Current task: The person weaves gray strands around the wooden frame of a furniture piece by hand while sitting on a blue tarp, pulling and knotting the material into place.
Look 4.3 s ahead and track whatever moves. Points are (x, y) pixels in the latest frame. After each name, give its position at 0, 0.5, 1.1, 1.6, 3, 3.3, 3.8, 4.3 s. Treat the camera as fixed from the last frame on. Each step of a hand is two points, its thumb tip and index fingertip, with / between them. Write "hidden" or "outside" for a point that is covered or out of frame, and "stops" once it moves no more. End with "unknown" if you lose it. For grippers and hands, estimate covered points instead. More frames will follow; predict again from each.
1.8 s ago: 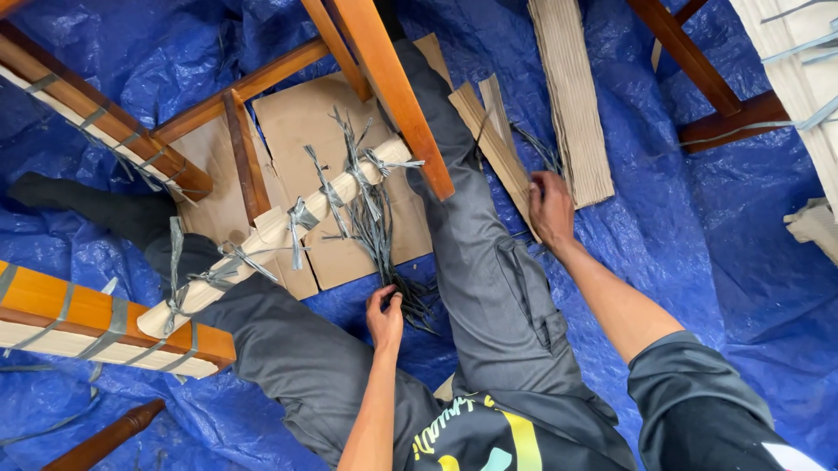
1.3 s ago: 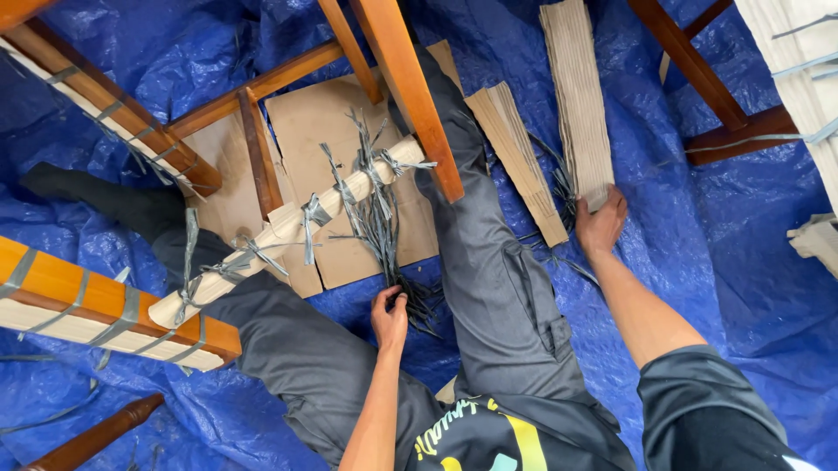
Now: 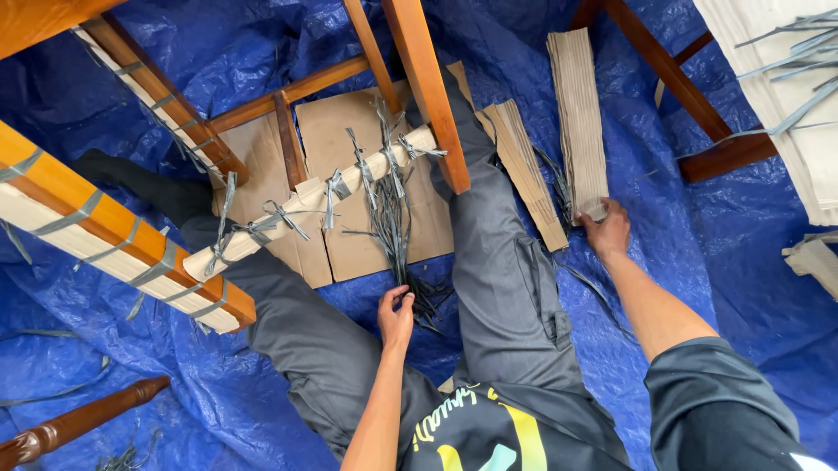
long pale cardboard strip: (579, 124) (575, 124) (580, 122) (599, 166) (621, 138) (610, 149) (607, 140) (603, 130)
left hand: (409, 294)/(405, 286) (410, 295)/(405, 288) (411, 298)/(406, 290) (401, 305)/(393, 294) (643, 341)/(593, 326) (568, 283)/(543, 288) (649, 382)/(623, 377) (479, 356)/(472, 359)
right hand: (579, 214)/(605, 198) (576, 210)/(599, 198) (582, 212)/(590, 212) (624, 242)/(630, 243) (603, 254)/(595, 250) (597, 254)/(589, 254) (592, 256)/(587, 253) (584, 257)/(582, 248)

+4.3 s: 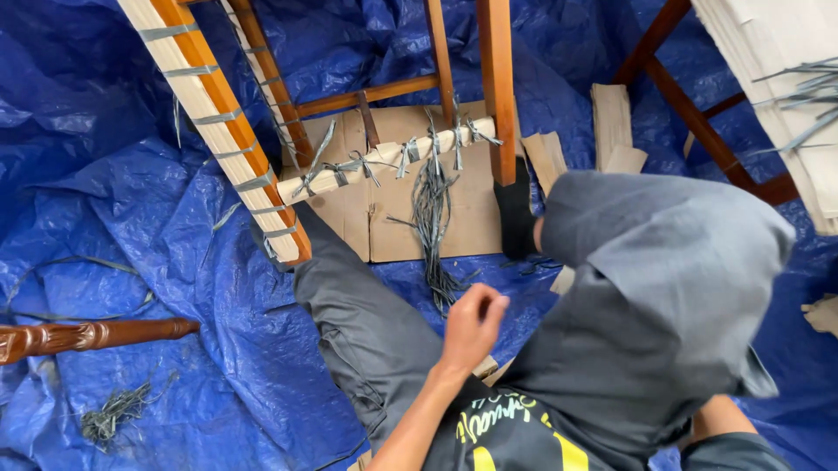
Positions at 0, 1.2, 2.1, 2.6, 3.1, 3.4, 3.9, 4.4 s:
long pale cardboard strip: (623, 162) (491, 47) (491, 48) (481, 50) stops
left hand: (503, 297)/(496, 302) (509, 56)/(498, 58) (496, 32)/(476, 48) (486, 34)/(466, 46) (501, 59)/(465, 33) (499, 61)/(466, 34) stops
right hand: (598, 269)/(597, 263) (533, 142)/(531, 139) (503, 122)/(510, 100) (493, 138)/(497, 116) (489, 140)/(494, 119) (487, 144)/(489, 128) (509, 190)/(506, 177) (567, 196)/(577, 190)

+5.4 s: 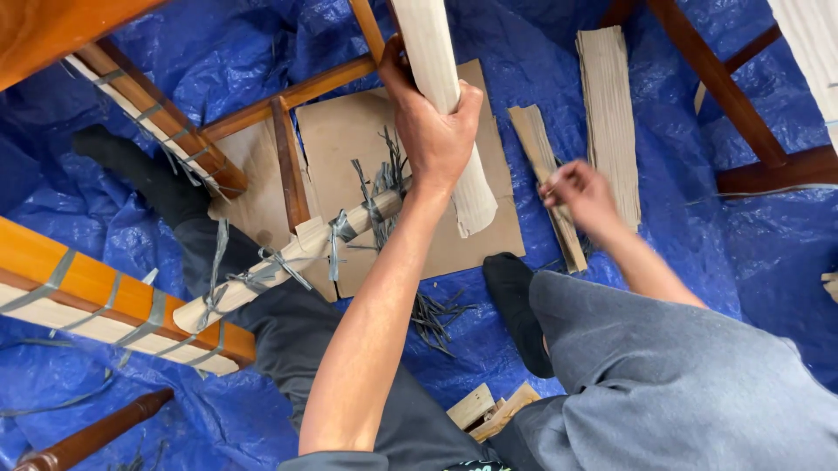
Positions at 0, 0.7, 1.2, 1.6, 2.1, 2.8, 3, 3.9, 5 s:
long pale cardboard strip: (431, 59) (429, 43) (436, 48) (428, 48) (418, 66) (421, 93) (410, 90) (433, 80) (432, 74)
gray plastic strand: (550, 188) (503, 51) (484, 131) (482, 154) (446, 175) (424, 190) (415, 190) (419, 145) (420, 155)
left hand: (465, 81)/(400, 34) (466, 83)/(404, 35) (478, 94)/(422, 50) (473, 83)/(417, 54) (441, 120)/(381, 89) (366, 257)/(356, 229) (354, 247)/(351, 222) (417, 133)/(430, 117) (410, 162)/(400, 156)
right hand: (556, 176)/(557, 180) (535, 53)/(523, 39) (476, 111)/(479, 113) (480, 146)/(475, 126) (437, 162)/(452, 155) (427, 166)/(447, 156) (424, 169)/(446, 159) (434, 154)/(441, 136) (435, 160)/(479, 142)

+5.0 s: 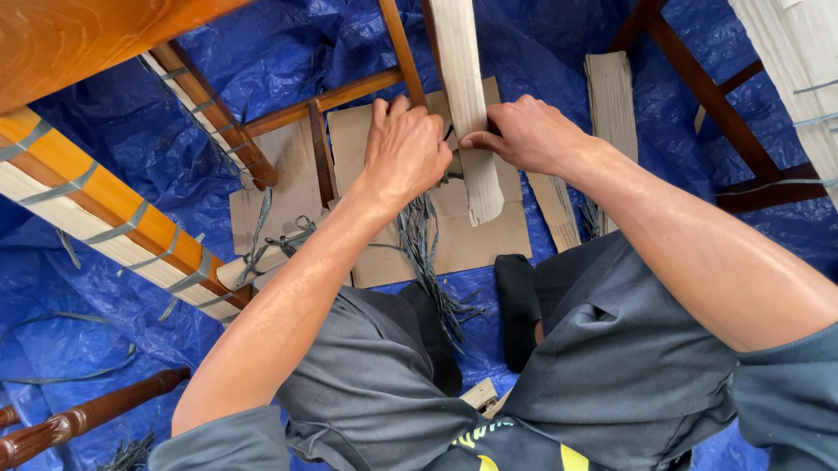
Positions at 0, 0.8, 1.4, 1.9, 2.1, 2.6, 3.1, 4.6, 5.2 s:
gray plastic strand: (450, 132) (473, 136) (444, 114) (446, 130) (451, 135) (478, 130) (495, 135) (466, 155) (452, 153)
left hand: (439, 145)/(430, 141) (464, 153)/(464, 146) (460, 110)/(452, 112) (457, 129)/(447, 131) (458, 134)/(449, 136) (457, 162)/(461, 158) (461, 156)/(466, 148) (470, 169)/(461, 165) (448, 158)/(456, 146)
right hand: (461, 144)/(499, 134) (474, 135)/(494, 126) (470, 115)/(494, 110) (468, 112)/(490, 110) (467, 119)/(494, 118) (477, 121)/(485, 131) (509, 140)/(507, 151) (466, 159)/(466, 151) (461, 160)/(457, 154)

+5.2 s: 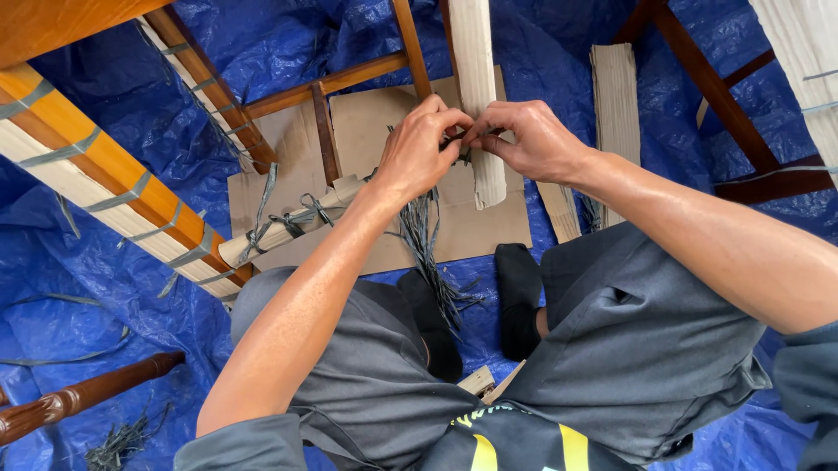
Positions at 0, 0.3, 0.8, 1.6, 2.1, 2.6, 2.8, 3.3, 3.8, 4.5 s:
gray plastic strand: (465, 137) (468, 135) (466, 127) (479, 124) (480, 125) (476, 114) (472, 111) (468, 121) (461, 131) (467, 122)
left hand: (460, 142)/(469, 130) (462, 135)/(456, 135) (467, 116)/(469, 134) (455, 107)/(454, 113) (466, 118)/(461, 116) (477, 122)/(469, 123) (476, 118)/(468, 120) (464, 132)/(460, 127) (464, 130)/(455, 127) (462, 137)/(456, 135)
right hand: (474, 144)/(470, 138) (479, 149)/(481, 132) (476, 140)/(481, 129) (506, 137)/(499, 129) (498, 133)/(505, 126) (485, 124)/(490, 106) (486, 128)/(489, 115) (484, 124)/(483, 114) (476, 133)/(475, 120) (474, 122)/(480, 117)

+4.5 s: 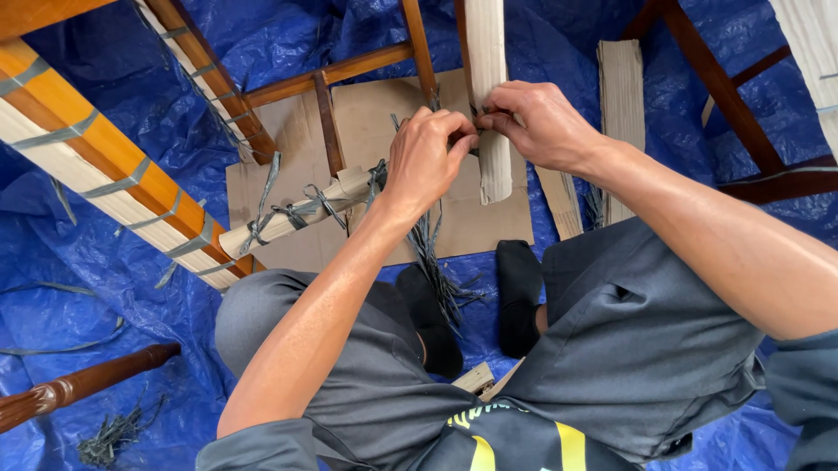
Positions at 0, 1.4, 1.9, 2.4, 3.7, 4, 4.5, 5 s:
gray plastic strand: (479, 120) (492, 119) (494, 122) (493, 120) (506, 119) stops
left hand: (472, 135)/(467, 133) (481, 115)/(484, 103) (482, 122)/(482, 112) (473, 118)/(469, 112) (457, 258)/(454, 240) (467, 253)/(452, 238) (451, 230)/(445, 223) (543, 221)/(539, 212)
right hand: (486, 121)/(491, 115) (496, 125)/(509, 110) (501, 125)/(507, 115) (508, 128)/(520, 122) (509, 255)/(520, 246) (501, 254)/(507, 240) (508, 222)/(517, 214) (528, 193)/(530, 199)

